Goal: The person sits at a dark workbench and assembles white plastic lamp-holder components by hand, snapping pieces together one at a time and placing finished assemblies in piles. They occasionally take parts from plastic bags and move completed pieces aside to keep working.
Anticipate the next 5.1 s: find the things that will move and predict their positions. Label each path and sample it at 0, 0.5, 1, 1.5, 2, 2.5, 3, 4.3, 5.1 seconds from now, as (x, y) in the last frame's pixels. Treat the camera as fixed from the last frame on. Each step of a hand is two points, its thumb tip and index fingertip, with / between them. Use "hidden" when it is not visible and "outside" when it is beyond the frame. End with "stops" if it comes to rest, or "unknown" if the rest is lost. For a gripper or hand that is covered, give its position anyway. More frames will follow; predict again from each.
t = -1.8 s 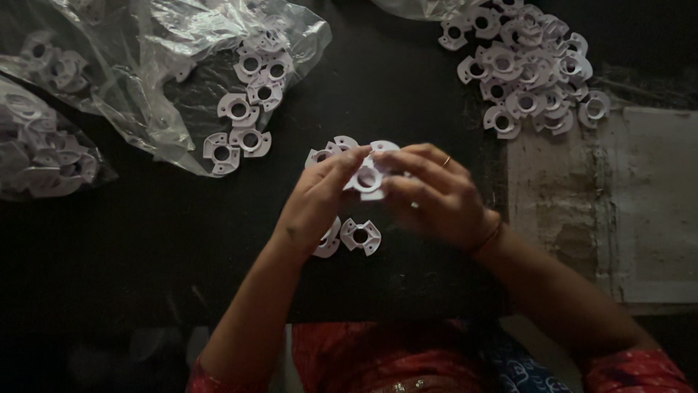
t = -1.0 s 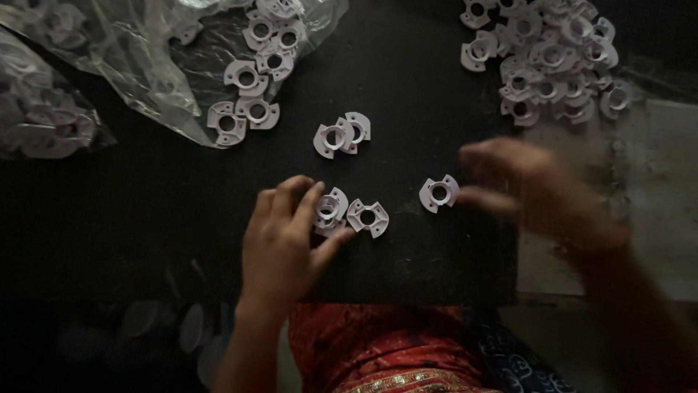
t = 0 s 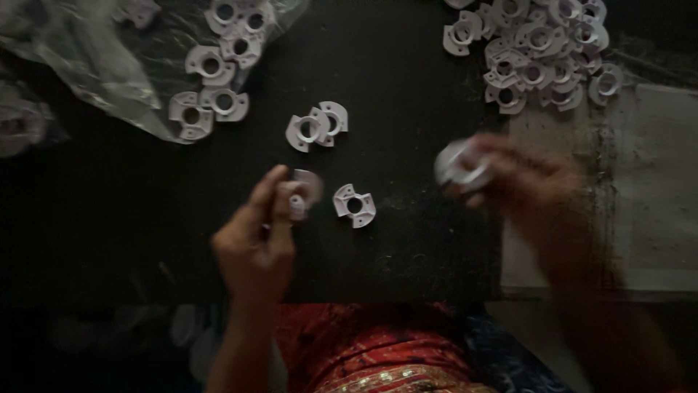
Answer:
large clear plastic bag: (147, 49) (147, 49) (147, 49) (147, 49) (147, 49) (147, 49) (147, 49) outside (169, 5)
white lamp-holder part: (302, 191) (397, 224) hidden hidden hidden hidden hidden hidden hidden
white lamp-holder part: hidden (283, 207) (283, 207) (306, 209) (315, 201) (462, 103) hidden hidden hidden
white lamp-holder part: (354, 205) (354, 205) (354, 205) (476, 88) hidden hidden hidden hidden hidden
left hand: (284, 194)/(280, 168) (378, 230)/(382, 204) (305, 228)/(270, 187) (320, 220)/(307, 182) (311, 201)/(307, 180) (340, 196)/(346, 179) (304, 183)/(301, 168) (184, 53)/outside (145, 18)/outside
right hand: (500, 159)/(481, 153) (415, 220)/(399, 185) (436, 142)/(441, 109) (481, 92)/(480, 88) (557, 64)/(564, 34) (477, 114)/(479, 90) (330, 154)/(292, 125) (183, 48)/outside (340, 155)/(292, 147)

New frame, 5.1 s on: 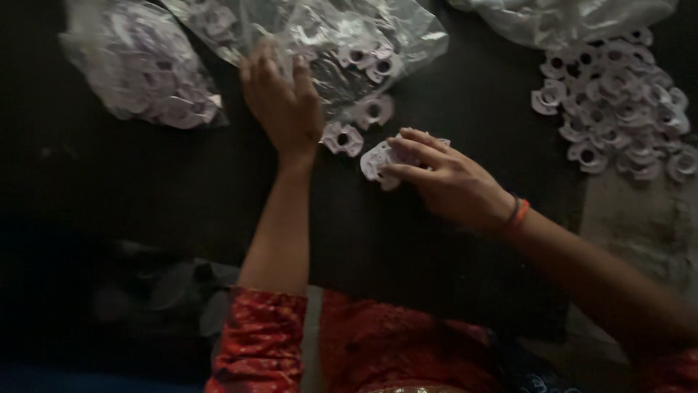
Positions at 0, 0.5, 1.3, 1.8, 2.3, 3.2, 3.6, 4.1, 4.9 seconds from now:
large clear plastic bag: (316, 44) (311, 71) stops
white lamp-holder part: hidden (504, 187) (479, 201) (485, 207) (491, 211) (520, 153) hidden hidden hidden
white lamp-holder part: hidden (459, 184) (449, 198) (448, 203) (451, 203) (494, 181) hidden hidden hidden
white lamp-holder part: hidden (474, 168) (474, 168) (474, 168) (474, 168) (474, 168) (474, 168) (477, 168) (500, 183)
white lamp-holder part: hidden hidden hidden hidden hidden (459, 192) (459, 192) (450, 176) (454, 195)
left hand: (298, 50)/(262, 26) (472, 180)/(469, 153) (433, 187)/(441, 174) (442, 182)/(453, 178) (435, 183)/(453, 181) (445, 176)/(457, 173) (422, 156)/(417, 142) (459, 182)/(452, 166) (430, 185)/(440, 171)
right hand: (423, 182)/(386, 168) (526, 173)/(511, 170) (495, 226)/(489, 207) (495, 229)/(494, 205) (501, 232)/(505, 207) (523, 179)/(527, 170) (619, 116)/(629, 98) (494, 166)/(490, 151) (529, 196)/(528, 177)

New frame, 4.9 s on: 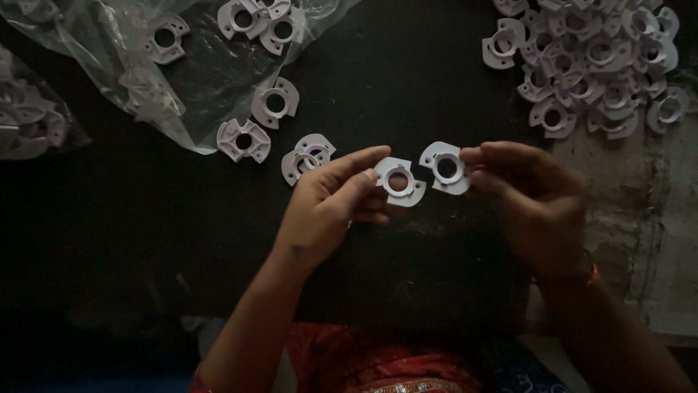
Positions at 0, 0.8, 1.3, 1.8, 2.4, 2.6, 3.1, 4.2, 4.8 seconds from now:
white lamp-holder part: (446, 167) (433, 195) hidden hidden hidden hidden hidden hidden hidden
white lamp-holder part: (398, 182) (422, 193) hidden hidden hidden hidden hidden hidden hidden
white lamp-holder part: (351, 217) (351, 217) (351, 217) (399, 191) (414, 203) (411, 202) (495, 135) hidden hidden
white lamp-holder part: (304, 165) (304, 165) (304, 165) (331, 161) (390, 196) (387, 195) (461, 129) hidden hidden
white lamp-holder part: (316, 150) (316, 150) (316, 150) (316, 150) (316, 150) (316, 150) (316, 150) (418, 207) (427, 222)
white lamp-holder part: (243, 141) (243, 141) (243, 141) (243, 141) (243, 141) (243, 141) (243, 141) (288, 124) (374, 176)
left hand: (369, 172)/(384, 149) (401, 192)/(416, 160) (302, 141)/(286, 114) (335, 156)/(321, 116) (360, 177)/(385, 147) (358, 175)/(385, 149) (365, 172)/(382, 131) (289, 131)/(282, 112) (347, 164)/(379, 151)
right hand: (487, 171)/(485, 148) (456, 183)/(447, 158) (443, 111)/(444, 96) (410, 186)/(411, 164) (426, 202)/(425, 196) (414, 200)/(413, 192) (480, 136)/(493, 106) (423, 193)/(422, 186) (458, 216)/(439, 207)

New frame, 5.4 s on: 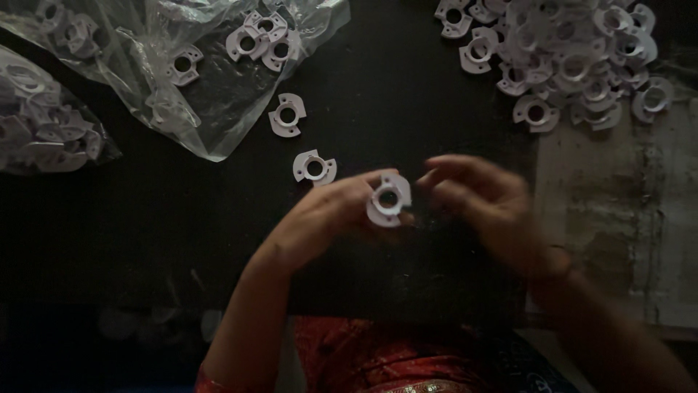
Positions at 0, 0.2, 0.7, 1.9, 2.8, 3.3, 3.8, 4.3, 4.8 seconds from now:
large clear plastic bag: (185, 63) (185, 63) (185, 63) (185, 63) (178, 2) (193, 16) (205, 8) (222, 13) (204, 22)
heap of white lamp-holder parts: (567, 57) (567, 57) (564, 35) outside outside stops
handful of white lamp-holder parts: hidden hidden hidden hidden hidden hidden (277, 92) (299, 117) (273, 135)
left hand: (365, 189)/(393, 173) (381, 218)/(394, 171) (437, 138)/(414, 76) (423, 59)/(418, 11) outside outside (128, 3)/outside (110, 17)/(103, 21) (89, 12)/(72, 14)
right hand: (447, 189)/(432, 168) (426, 203)/(415, 180) (487, 122)/(537, 56) (587, 17)/outside (118, 21)/(91, 3) (157, 102)/(131, 84) (181, 27)/outside (240, 137)/(225, 121) (225, 156)/(199, 107)

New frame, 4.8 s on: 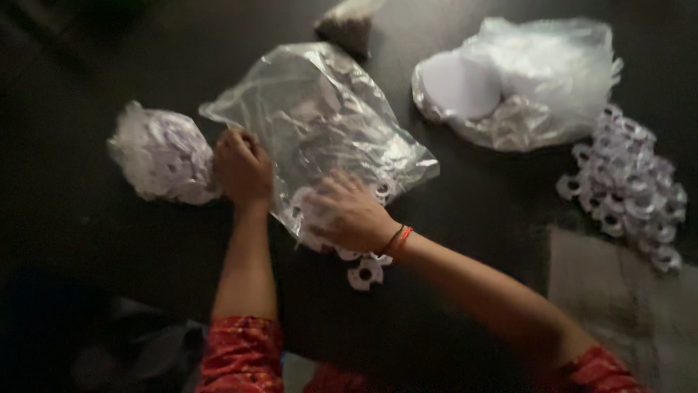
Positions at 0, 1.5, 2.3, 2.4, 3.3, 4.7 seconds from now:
large clear plastic bag: (318, 136) (287, 148) hidden hidden (273, 118) (274, 151)
plastic bag of white discs: (515, 85) (515, 85) (531, 59) (564, 43) outside hidden
handful of white lamp-holder parts: (327, 218) (407, 278) stops
left hand: (254, 117)/(244, 117) (182, 132)/(177, 124) unknown
right hand: (302, 226)/(296, 187) (428, 242)/(426, 235) (567, 1)/outside outside (668, 137)/(675, 122) (482, 226)/(471, 218)

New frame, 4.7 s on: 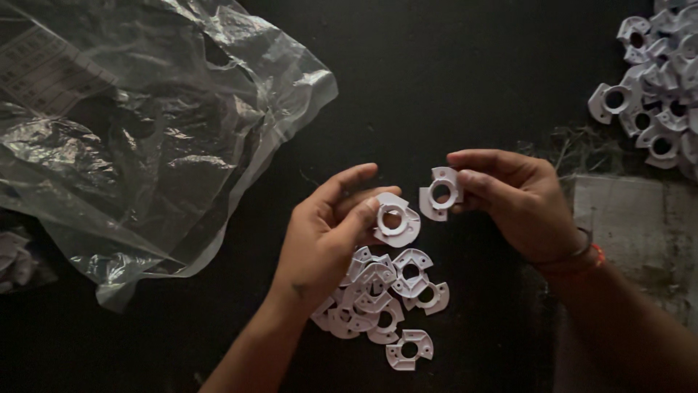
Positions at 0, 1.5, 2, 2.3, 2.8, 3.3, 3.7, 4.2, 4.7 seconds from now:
white lamp-holder part: (441, 193) (508, 39) stops
white lamp-holder part: (394, 219) (497, 12) (497, 12) (497, 12) (497, 12) (497, 12) (497, 12) (497, 12) hidden
white lamp-holder part: hidden (400, 212) (445, 183) (441, 187) (422, 213) (452, 152) hidden hidden hidden
white lamp-holder part: hidden (338, 230) (357, 227) (363, 192) (400, 212) (435, 135) hidden hidden hidden
white lamp-holder part: hidden hidden hidden (421, 270) (421, 270) (421, 270) (421, 270) (431, 227) (435, 240)
white lamp-holder part: hidden hidden hidden hidden hidden hidden hidden (397, 231) (413, 247)
left hand: (373, 201)/(374, 170) (356, 258)/(329, 210) (359, 245)/(362, 212) (368, 208)/(379, 180) (399, 237)/(391, 166) (360, 212)/(356, 146) (378, 248)/(354, 222) (399, 243)/(396, 228) (405, 228)/(413, 209)
right hand: (470, 172)/(454, 159) (489, 66)/(486, 55) (454, 176)/(443, 164) (467, 163)/(446, 174) (440, 191)/(422, 195) (466, 150)/(456, 144) (513, 62)/(519, 45) (457, 225)/(446, 218) (459, 218)/(439, 220)

